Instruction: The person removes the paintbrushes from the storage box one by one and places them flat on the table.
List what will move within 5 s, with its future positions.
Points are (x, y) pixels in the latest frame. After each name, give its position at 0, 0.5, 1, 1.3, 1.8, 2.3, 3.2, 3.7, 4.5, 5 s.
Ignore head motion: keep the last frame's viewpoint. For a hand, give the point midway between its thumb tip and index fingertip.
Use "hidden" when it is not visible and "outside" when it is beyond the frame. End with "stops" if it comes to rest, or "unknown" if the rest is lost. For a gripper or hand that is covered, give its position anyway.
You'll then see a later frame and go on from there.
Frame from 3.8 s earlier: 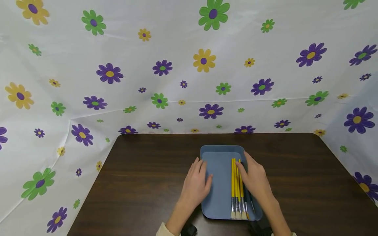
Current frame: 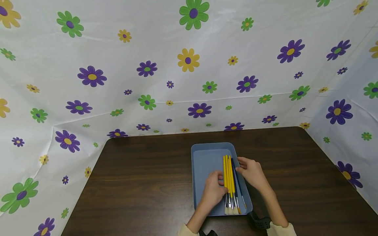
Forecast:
yellow paintbrush: (226, 184) (224, 183) (223, 182) (222, 183) (218, 175) (206, 165) (188, 164) (185, 168) (179, 174) (177, 177)
left hand: (229, 183) (227, 182) (226, 181) (226, 183) (221, 175) (209, 164) (190, 163) (187, 167) (180, 172) (178, 175)

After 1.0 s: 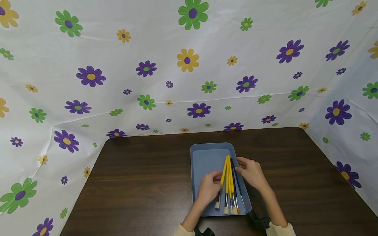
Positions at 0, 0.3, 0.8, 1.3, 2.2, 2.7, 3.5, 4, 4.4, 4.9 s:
yellow paintbrush: (222, 182) (221, 183) (217, 175) (206, 165) (187, 164) (184, 168) (178, 174) (176, 177) stops
left hand: (226, 181) (226, 183) (220, 175) (208, 164) (189, 163) (187, 167) (180, 172) (178, 175) stops

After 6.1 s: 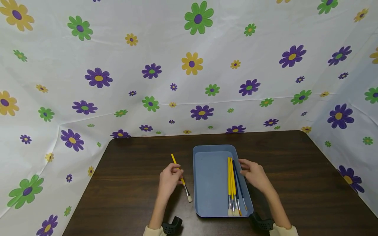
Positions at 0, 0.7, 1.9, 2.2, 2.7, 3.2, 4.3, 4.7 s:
left hand: (184, 170) (191, 170) (207, 174) (212, 177) (222, 179) (229, 182) (234, 185) (236, 185)

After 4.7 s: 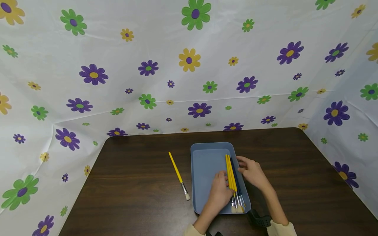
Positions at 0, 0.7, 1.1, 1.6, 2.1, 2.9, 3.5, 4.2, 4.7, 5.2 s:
yellow paintbrush: (230, 184) (230, 184) (230, 183) (227, 182) (226, 178) (212, 171) (209, 171) (207, 167) (200, 166) (196, 166)
left hand: (234, 183) (234, 183) (233, 182) (231, 182) (229, 179) (216, 170) (213, 169) (210, 167) (203, 165) (198, 165)

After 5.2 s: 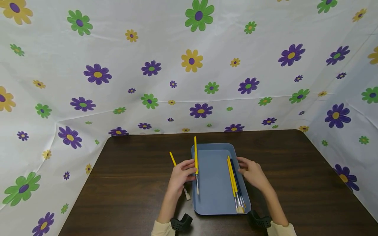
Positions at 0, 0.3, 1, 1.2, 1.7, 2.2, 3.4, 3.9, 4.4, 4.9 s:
yellow paintbrush: (197, 166) (191, 165) (176, 165) (172, 167) (169, 171) (169, 173) (170, 175) stops
left hand: (199, 166) (193, 165) (178, 166) (174, 167) (170, 170) (170, 172) (171, 173) (171, 173) (170, 171) (171, 170)

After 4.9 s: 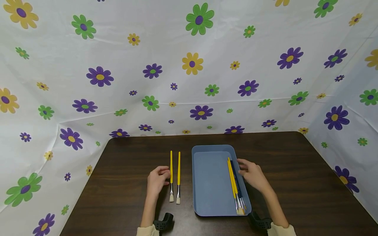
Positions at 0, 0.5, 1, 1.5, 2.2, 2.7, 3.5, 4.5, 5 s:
left hand: (172, 171) (177, 169) (183, 167) (197, 169) (219, 179) (225, 183) (235, 186) (237, 187) (240, 187)

